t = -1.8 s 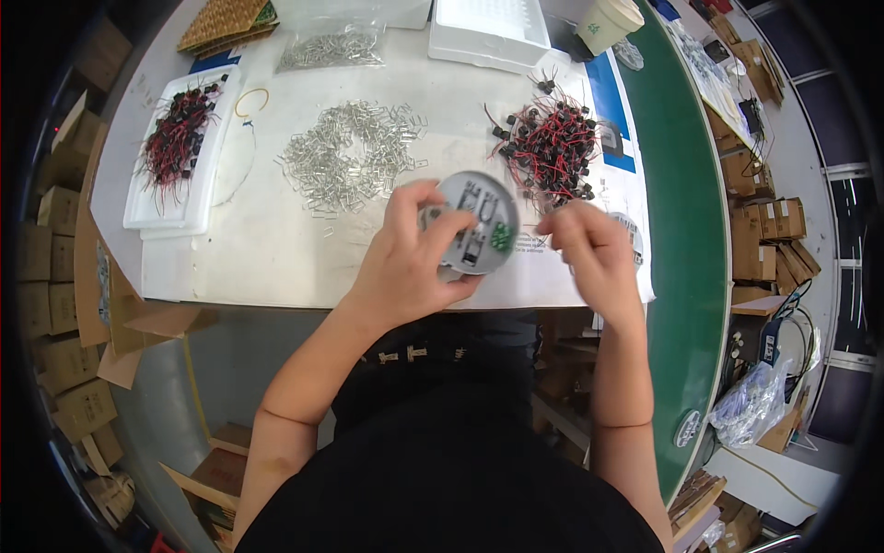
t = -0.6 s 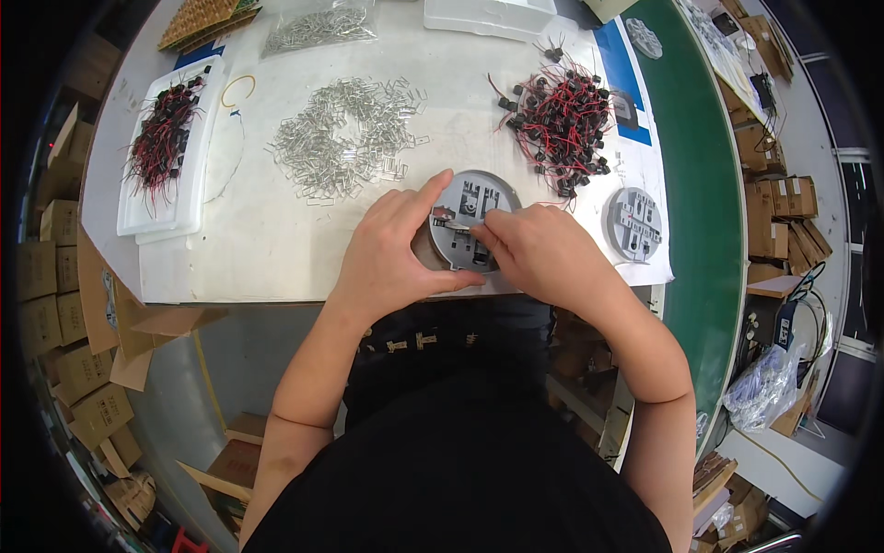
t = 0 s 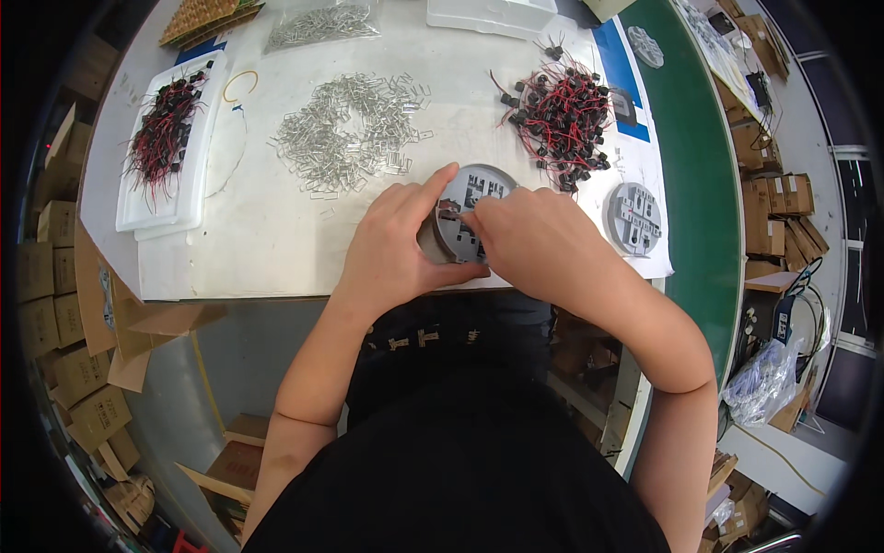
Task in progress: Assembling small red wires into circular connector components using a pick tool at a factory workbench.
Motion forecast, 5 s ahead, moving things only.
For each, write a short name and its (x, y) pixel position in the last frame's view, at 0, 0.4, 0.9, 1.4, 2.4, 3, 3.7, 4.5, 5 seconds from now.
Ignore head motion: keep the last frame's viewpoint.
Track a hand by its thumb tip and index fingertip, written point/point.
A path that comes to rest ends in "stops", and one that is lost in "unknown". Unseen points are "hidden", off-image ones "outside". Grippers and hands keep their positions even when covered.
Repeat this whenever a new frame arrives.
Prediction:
round gray connector base: (474, 212) (486, 212) (472, 192) (480, 173) (722, 247) (754, 290) stops
round gray connector base: (634, 218) (634, 218) (634, 218) (634, 218) (634, 218) (489, 237) (470, 215) stops
metal tweezer-like pick tool: (457, 216) (467, 220) (459, 222) (457, 223) hidden (528, 249) (486, 94) (508, 203) (483, 235)
small green terminal block: hidden hidden hidden hidden (414, 208) (444, 176) stops
left hand: (475, 268)/(456, 166) (472, 266)/(459, 167) (481, 273)/(455, 169) (480, 275)/(456, 168) (410, 212)/(416, 198) (462, 269)/(460, 186) (476, 268)/(459, 176) (474, 269)/(457, 172) (447, 188)/(449, 156)
right hand: (494, 235)/(484, 230) (487, 232)/(506, 241) (477, 233)/(507, 248) (477, 239)/(506, 247) (720, 254)/(726, 267) (550, 254)/(545, 236) (475, 141)/(481, 137) (500, 206)/(491, 174) (492, 218)/(491, 190)

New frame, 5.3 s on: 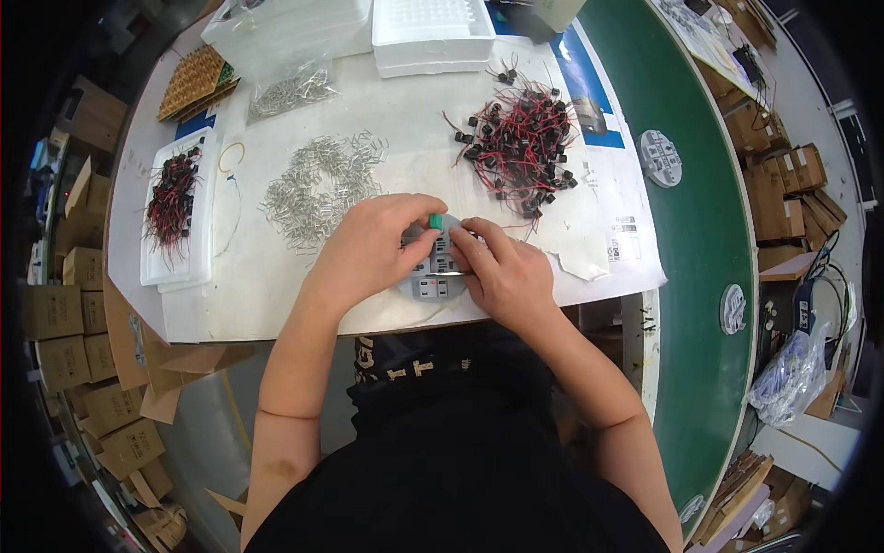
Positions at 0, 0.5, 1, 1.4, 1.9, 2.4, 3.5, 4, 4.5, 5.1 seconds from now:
round gray connector base: (437, 261) (442, 259) (421, 271) (421, 271) (421, 271) (436, 257) (420, 262) (424, 272) (428, 263) (427, 264)
metal tweezer-like pick tool: (450, 274) (458, 126) (512, 158) (524, 222) (541, 235) (473, 268) (498, 267) (488, 244) (446, 265) (445, 267)
small green terminal block: (435, 221) (430, 224) (424, 228) (431, 224) (437, 221) (442, 218) (444, 219) (471, 265) hidden hidden
black buzzer with red wires: hidden hidden (459, 187) (454, 229) (470, 242) (456, 260) hidden hidden (421, 254) (420, 256)
left hand: (432, 232)/(436, 214) (440, 256)/(447, 216) (408, 216)/(391, 157) (438, 238)/(437, 225) (449, 239)/(456, 246) (440, 271)/(436, 259) (454, 271)/(445, 219) (451, 308)/(425, 228) (447, 313)/(420, 218) (448, 313)/(422, 217)
right hand: (457, 254)/(456, 231) (475, 147)/(474, 137) (463, 181)/(457, 176) (461, 243)/(457, 217) (475, 252)/(469, 231) (486, 269)/(467, 261) (477, 239)/(457, 261) (506, 240)/(522, 255) (466, 270)/(494, 278) (464, 272)/(488, 279)

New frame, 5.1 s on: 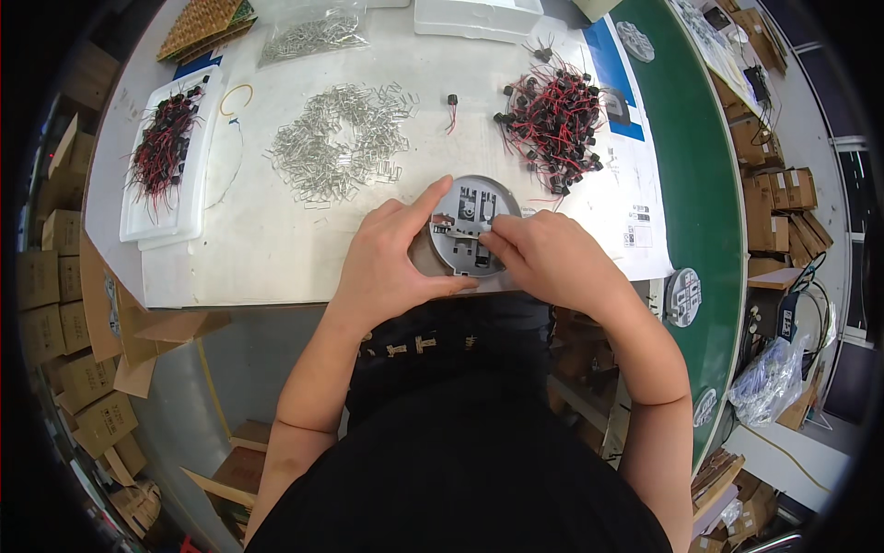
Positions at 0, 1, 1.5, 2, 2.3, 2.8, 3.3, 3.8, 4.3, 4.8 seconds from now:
round gray connector base: (474, 225) (469, 226) (474, 220) (760, 251) (733, 313) stops
round gray connector base: (682, 297) (682, 297) (682, 297) (682, 297) (682, 297) (597, 251) (460, 228) (454, 225) (456, 227) (464, 226)
metal tweezer-like pick tool: (466, 235) (458, 232) (677, 233) (753, 240) (698, 308) (624, 215) (446, 76) (412, 68) (496, 126) (495, 131)
left hand: (465, 284)/(449, 180) (463, 283)/(451, 180) (449, 255)/(443, 188) (424, 212)/(429, 197) (413, 230)/(417, 207) (437, 236)/(424, 185) (467, 262)/(458, 178) (468, 266)/(460, 185) (474, 277)/(444, 184) (482, 278)/(443, 184)
right hand: (487, 241)/(509, 251) (477, 237)/(502, 247) (487, 266)/(499, 236) (745, 233)/(751, 238) (679, 325)/(688, 332) (605, 296)/(615, 286) (447, 99)/(442, 87) (426, 102)/(430, 99) (489, 181)/(498, 162) (487, 186)/(502, 168)

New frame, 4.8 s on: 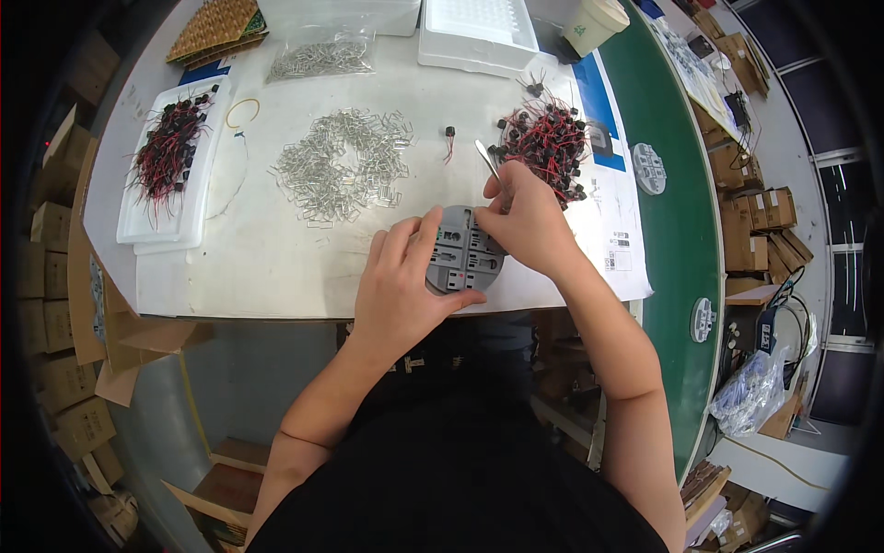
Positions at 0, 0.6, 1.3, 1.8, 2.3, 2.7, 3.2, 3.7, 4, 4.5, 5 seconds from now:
metal tweezer-like pick tool: (489, 162) (499, 171) (488, 259) (475, 277) (470, 119) (535, 142) (584, 230) (557, 272) (473, 263) (606, 248) (590, 242)
small green terminal block: hidden hidden (437, 230) (473, 217) (477, 221) (484, 226) (484, 226) (484, 226) (482, 223) (480, 219) hidden
black buzzer with red wires: (449, 133) (449, 133) (449, 133) (449, 133) (449, 133) (474, 151) (520, 235) (514, 254) (506, 257) (493, 262) hidden
left hand: (473, 300)/(440, 210) (473, 298)/(438, 210) (459, 282)/(434, 205) (464, 229)/(473, 209) (472, 239)/(479, 217) (445, 193)/(442, 166) (507, 239)/(508, 238) (478, 256)/(472, 256) (464, 273)/(463, 244) (476, 297)/(476, 213) (479, 287)/(495, 202)
right hand: (480, 214)/(494, 197) (490, 216)/(496, 203) (486, 250)/(483, 220) (487, 252)/(487, 233) (474, 143)/(483, 136) (482, 161)/(474, 146) (519, 247)/(523, 222) (515, 262)/(520, 246) (500, 274)/(500, 263) (557, 233)/(525, 253) (597, 233)/(534, 256)

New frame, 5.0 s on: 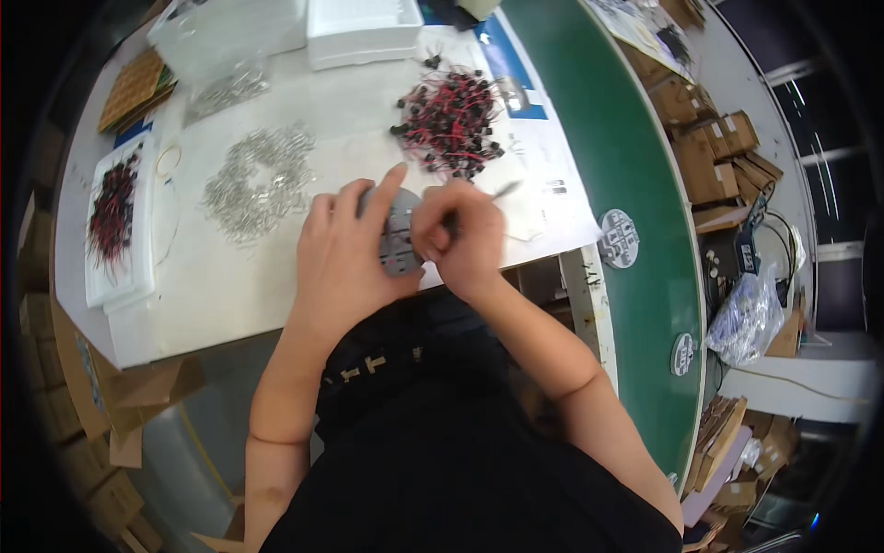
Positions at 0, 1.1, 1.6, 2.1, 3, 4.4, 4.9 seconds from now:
round gray connector base: (395, 232) (386, 235) (390, 236) (392, 235) (393, 236) (662, 197) (662, 197)
round gray connector base: (617, 238) (617, 238) (617, 238) (617, 238) (617, 238) (617, 238) (496, 253)
metal tweezer-like pick tool: (499, 194) (383, 244) (387, 246) (388, 243) (384, 246) (657, 303) (535, 227)
small green terminal block: hidden hidden hidden hidden hidden (325, 258) (309, 243)
left hand: (412, 270)/(402, 180) (402, 293)/(364, 195) (410, 291)/(367, 200) (410, 289)/(368, 197) (409, 288)/(369, 197) (327, 266)/(327, 247) (324, 243)/(321, 222)
right hand: (504, 183)/(444, 224) (399, 244)/(426, 253) (404, 246)/(433, 257) (405, 245)/(426, 255) (412, 258)/(424, 256) (633, 304)/(658, 288) (507, 298)/(502, 225)

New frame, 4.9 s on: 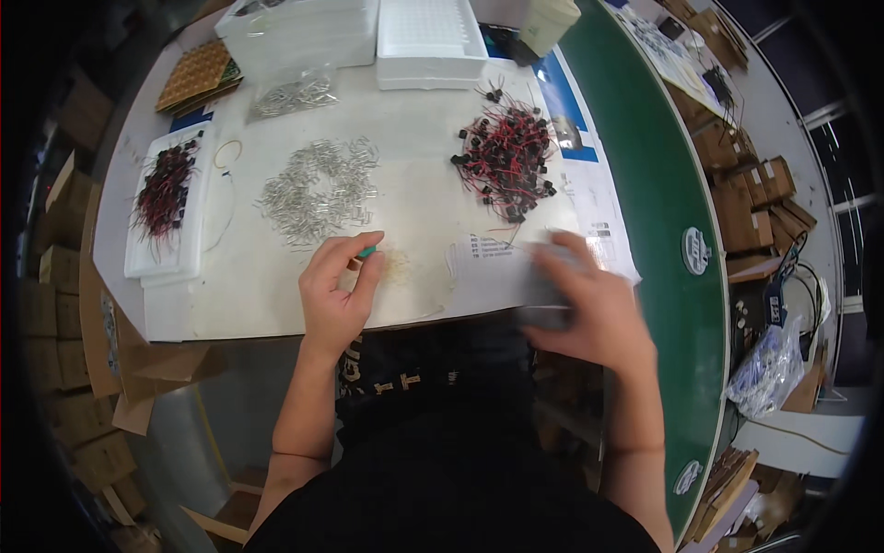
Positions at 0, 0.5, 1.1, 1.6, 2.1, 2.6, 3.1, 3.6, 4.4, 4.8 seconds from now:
round gray connector base: (548, 288) (418, 252) (423, 252) (409, 252) (411, 251) (411, 253) (427, 247) (447, 250) (429, 246) (429, 246)
metal tweezer-like pick tool: (577, 266) (364, 139) (425, 115) (456, 132) (454, 184) (456, 231) (450, 292) (443, 295) (554, 235) hidden
small green terminal block: (366, 253) (388, 222) (413, 221) (405, 222) (405, 219) (405, 218) (415, 219) (425, 220) (434, 220) (434, 220)
black buzzer with red wires: hidden hidden hidden hidden hidden hidden hidden hidden (527, 225) (478, 259)
left hand: (380, 256)/(380, 235) (415, 291)/(405, 223) (450, 304)/(431, 221) (451, 302)/(424, 220) (452, 299)/(419, 216) (450, 303)/(420, 217) (408, 249)/(395, 208) (430, 230)/(428, 215) (449, 231)/(443, 187) (469, 286)/(469, 249)
right hand: (545, 330)/(549, 261) (384, 165)/(380, 156) (415, 159)/(419, 154) (446, 175)/(456, 174) (448, 213)/(463, 212) (458, 237)/(450, 215) (449, 267)/(450, 238) (443, 268)/(445, 242) (525, 234)/(526, 215) (474, 269)/(479, 248)

